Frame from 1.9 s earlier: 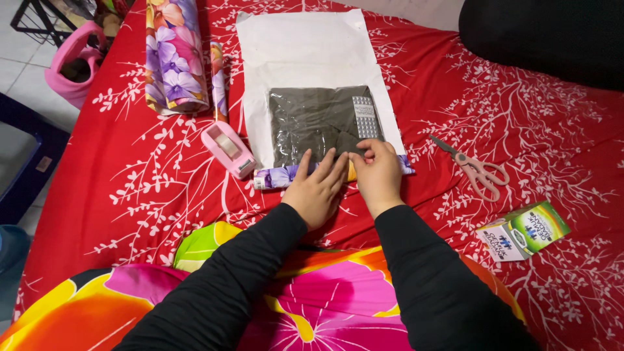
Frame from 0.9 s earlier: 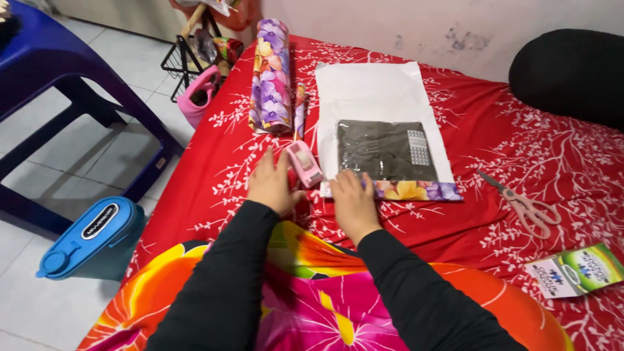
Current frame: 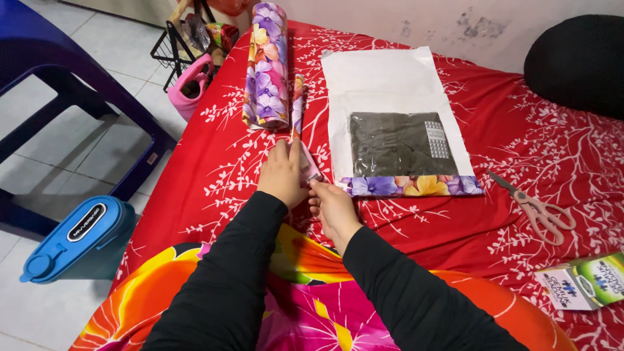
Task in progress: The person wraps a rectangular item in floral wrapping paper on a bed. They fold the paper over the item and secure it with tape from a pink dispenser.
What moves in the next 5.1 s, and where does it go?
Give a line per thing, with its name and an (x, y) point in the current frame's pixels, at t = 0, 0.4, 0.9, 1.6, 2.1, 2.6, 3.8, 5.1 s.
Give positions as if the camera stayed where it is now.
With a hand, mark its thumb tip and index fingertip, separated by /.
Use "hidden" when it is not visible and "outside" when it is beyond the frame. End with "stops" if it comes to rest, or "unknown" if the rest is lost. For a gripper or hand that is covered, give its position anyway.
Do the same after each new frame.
pink tape dispenser: (306, 164) (306, 165) (307, 165) (306, 166) (306, 165) (306, 165) (292, 165) (293, 166)
left hand: (309, 188)/(295, 138) (307, 190)/(295, 138) (307, 191)/(295, 138) (307, 187)/(295, 137) (308, 186)/(295, 137) (309, 186)/(296, 137) (300, 189)/(281, 142) (297, 190)/(281, 144)

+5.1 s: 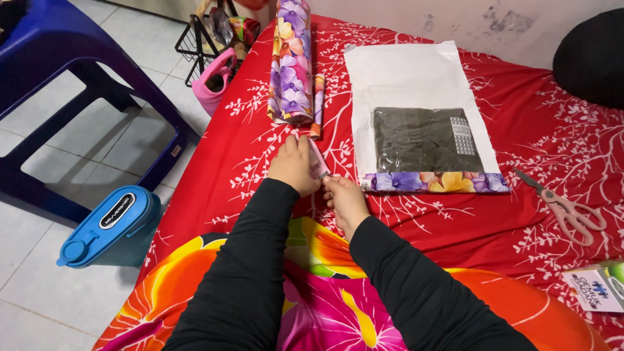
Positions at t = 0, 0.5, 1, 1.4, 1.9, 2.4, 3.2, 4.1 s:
strip of clear tape: hidden hidden (322, 180) (355, 188) (430, 181) (429, 179) (435, 179) (443, 174)
left hand: (317, 183)/(302, 138) (316, 184)/(301, 140) (325, 182)/(300, 138) (323, 183)/(303, 133) (427, 180)/(425, 166) (428, 177)/(425, 177) (431, 190)/(432, 177) (412, 203)/(428, 175)
right hand: (326, 179)/(324, 184) (322, 180)/(322, 185) (324, 183)/(322, 187) (370, 190)/(360, 191) (440, 184)/(433, 179) (432, 186)/(427, 177) (444, 180)/(445, 180) (452, 185)/(462, 144)

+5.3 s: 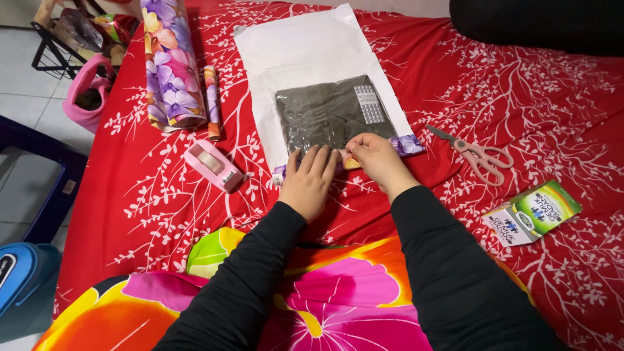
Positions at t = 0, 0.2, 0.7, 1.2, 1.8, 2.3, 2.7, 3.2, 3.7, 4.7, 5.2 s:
left hand: (325, 180)/(333, 148) (326, 181)/(338, 149) (326, 182)/(336, 150) (329, 179)/(333, 140) (308, 188)/(313, 152) (219, 192)/(197, 157) (229, 190)/(192, 145) (226, 180)/(212, 142) (228, 186)/(214, 145) (225, 187)/(209, 147) (232, 186)/(204, 147)
right hand: (350, 143)/(347, 148) (348, 143)/(346, 147) (352, 144)/(351, 136) (347, 156)/(346, 150) (342, 160)/(343, 151) (248, 184)/(244, 178) (230, 164)/(237, 170) (237, 174)/(237, 179) (244, 179)/(242, 184) (243, 183)/(242, 186) (246, 185)/(246, 186)

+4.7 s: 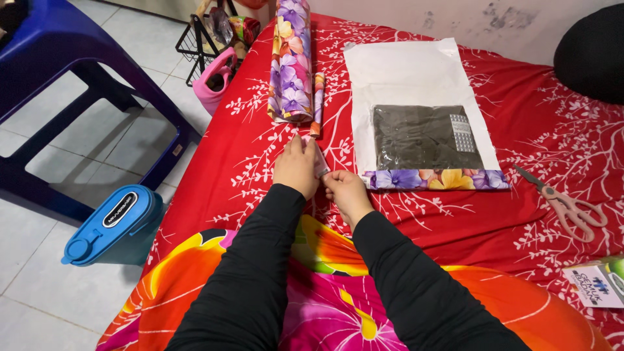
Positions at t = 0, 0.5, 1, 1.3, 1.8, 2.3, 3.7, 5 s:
strip of clear tape: hidden (326, 177) (341, 179) (444, 169) (409, 170) (410, 168) (417, 164) (408, 171)
left hand: (312, 176)/(310, 138) (318, 177)/(305, 137) (323, 178)/(320, 133) (370, 180)/(365, 152) (382, 179)/(377, 170) (383, 174)/(379, 171) (392, 189)/(409, 171) (394, 191)/(408, 171)
right hand: (325, 177)/(324, 180) (324, 180)/(324, 181) (347, 187)/(345, 185) (449, 173)/(443, 163) (418, 172)/(411, 165) (415, 172)/(410, 165) (422, 175)/(423, 153) (418, 178)/(410, 171)

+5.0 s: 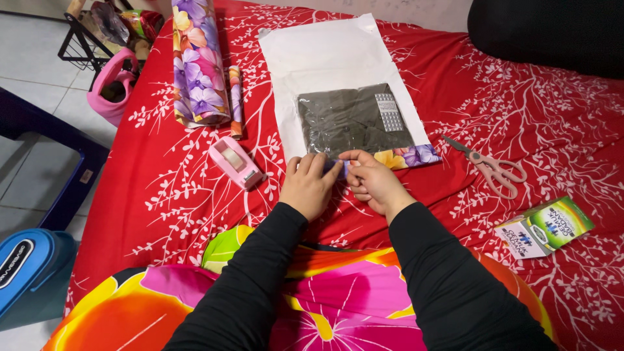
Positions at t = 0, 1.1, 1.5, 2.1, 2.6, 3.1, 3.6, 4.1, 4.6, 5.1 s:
strip of clear tape: (340, 160) (344, 158) (353, 156) (345, 160) (350, 159) hidden hidden hidden hidden hidden
left hand: (328, 183)/(338, 161) (327, 181)/(335, 149) (332, 184)/(339, 154) (330, 188)/(338, 157) (336, 186)/(343, 154) (338, 184)/(345, 156) (272, 174)/(267, 155) (302, 201)/(295, 167) (331, 176)/(328, 160) (336, 172)/(326, 157)
right hand: (350, 165)/(342, 159) (348, 166)/(345, 158) (362, 186)/(361, 147) (360, 200)/(349, 158) (366, 196)/(353, 154) (363, 188)/(352, 156) (340, 189)/(334, 160) (370, 167)/(360, 156) (359, 168)/(352, 157) (357, 163)/(355, 160)

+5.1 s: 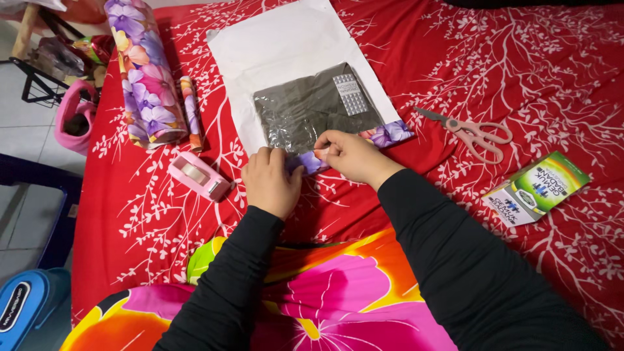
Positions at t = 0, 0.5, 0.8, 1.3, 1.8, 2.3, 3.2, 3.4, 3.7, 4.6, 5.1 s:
pink tape dispenser: (199, 176) (199, 176) (199, 176) (199, 176) (199, 176) (202, 165) (219, 172) (222, 173) (226, 174) stops
left hand: (300, 171)/(285, 157) (300, 172)/(286, 159) (299, 174)/(283, 160) (297, 176)/(284, 165) (286, 181)/(277, 168) (211, 187)/(165, 151) (213, 185)/(205, 164) (217, 190)/(205, 164) (216, 192)/(207, 162) (219, 193)/(208, 163) (221, 196)/(209, 164)
right hand: (320, 157)/(319, 153) (321, 158)/(320, 151) (322, 161)/(319, 153) (320, 166)/(315, 156) (324, 161)/(323, 147) (237, 187)/(232, 174) (223, 176)/(221, 180) (226, 179)/(226, 184) (229, 184)/(229, 188) (231, 186)/(230, 190) (238, 189)/(236, 189)

